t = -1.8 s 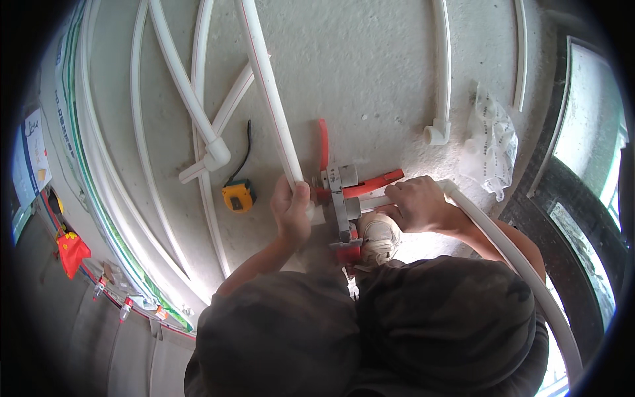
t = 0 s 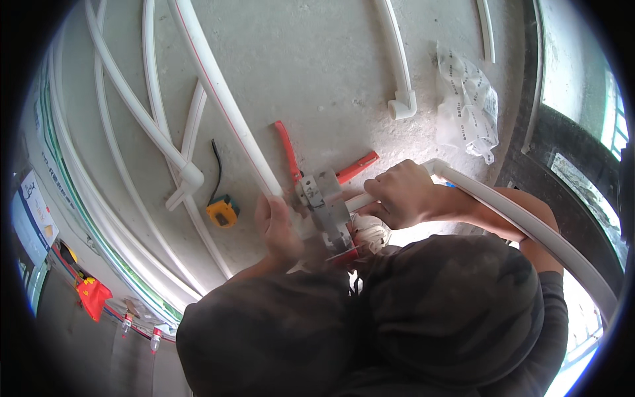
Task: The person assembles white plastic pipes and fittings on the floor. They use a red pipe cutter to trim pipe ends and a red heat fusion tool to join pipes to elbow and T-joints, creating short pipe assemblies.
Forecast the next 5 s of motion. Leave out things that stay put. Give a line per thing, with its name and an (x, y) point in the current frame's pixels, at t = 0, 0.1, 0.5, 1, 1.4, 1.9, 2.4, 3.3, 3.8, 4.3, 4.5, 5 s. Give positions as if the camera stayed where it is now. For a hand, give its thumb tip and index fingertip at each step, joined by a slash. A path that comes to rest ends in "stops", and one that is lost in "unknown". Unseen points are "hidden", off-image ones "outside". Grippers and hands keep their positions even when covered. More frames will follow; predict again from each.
long white pipe with elbow end: (222, 99) (225, 97) (227, 98) (245, 102) (234, 86) (230, 82) (245, 89) (245, 87) (239, 83) (239, 81) (237, 83) (226, 86)
L-shaped white pipe assembly: (499, 203) (500, 206) (497, 207) (494, 198) (498, 197) (500, 178) (501, 191) (501, 193) (501, 188) (501, 186) (502, 186) (497, 188)
left hand: (266, 195)/(287, 192) (265, 195)/(288, 192) (267, 195)/(285, 193) (276, 187)/(292, 188) (277, 183)/(290, 189) (276, 176)/(291, 182) (278, 177)/(293, 188) (280, 176)/(296, 181) (277, 177)/(292, 188) (278, 176)/(290, 171) (279, 176)/(289, 172) (272, 179)/(283, 178)
right hand: (367, 214)/(379, 198) (367, 214)/(379, 199) (366, 214)/(377, 198) (364, 209)/(379, 195) (363, 205)/(381, 190) (358, 199)/(376, 181) (362, 197)/(379, 185) stops

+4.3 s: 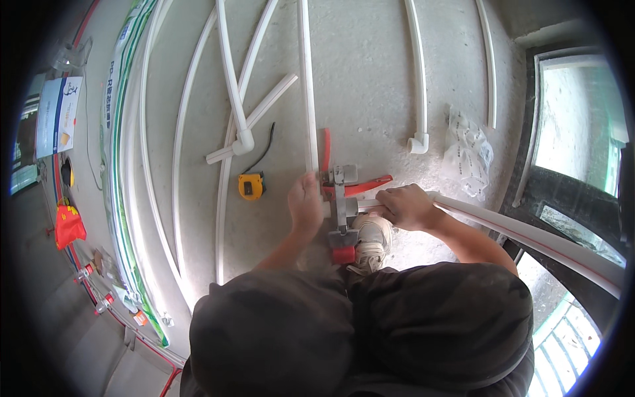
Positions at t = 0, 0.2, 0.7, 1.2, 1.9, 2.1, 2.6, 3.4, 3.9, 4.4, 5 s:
long white pipe with elbow end: (309, 91) (307, 92) (298, 92) (226, 87) (284, 88) (282, 96) (295, 100) (299, 104) (291, 100) (291, 99) (302, 27)
L-shaped white pipe assembly: (490, 218) (491, 217) (486, 222) (481, 225) (516, 235) (516, 239) (507, 246) (499, 246) (500, 245) (498, 240) (491, 168)
left hand: (309, 172)/(318, 176) (311, 172)/(316, 177) (303, 174)/(309, 182) (244, 173)/(263, 178) (289, 160)/(310, 164) (289, 168)/(306, 169) (290, 166)/(312, 174) (293, 170)/(310, 179) (293, 171)/(313, 183) (296, 169)/(315, 181) (314, 88)/(315, 100)
right hand: (373, 213)/(386, 205) (372, 213)/(386, 205) (372, 213)/(387, 206) (375, 215)/(388, 207) (382, 224)/(409, 212) (375, 230)/(402, 217) (367, 235)/(394, 220) (358, 237)/(382, 221) (356, 238)/(381, 221) (355, 236)/(377, 218) (342, 140)/(365, 135)

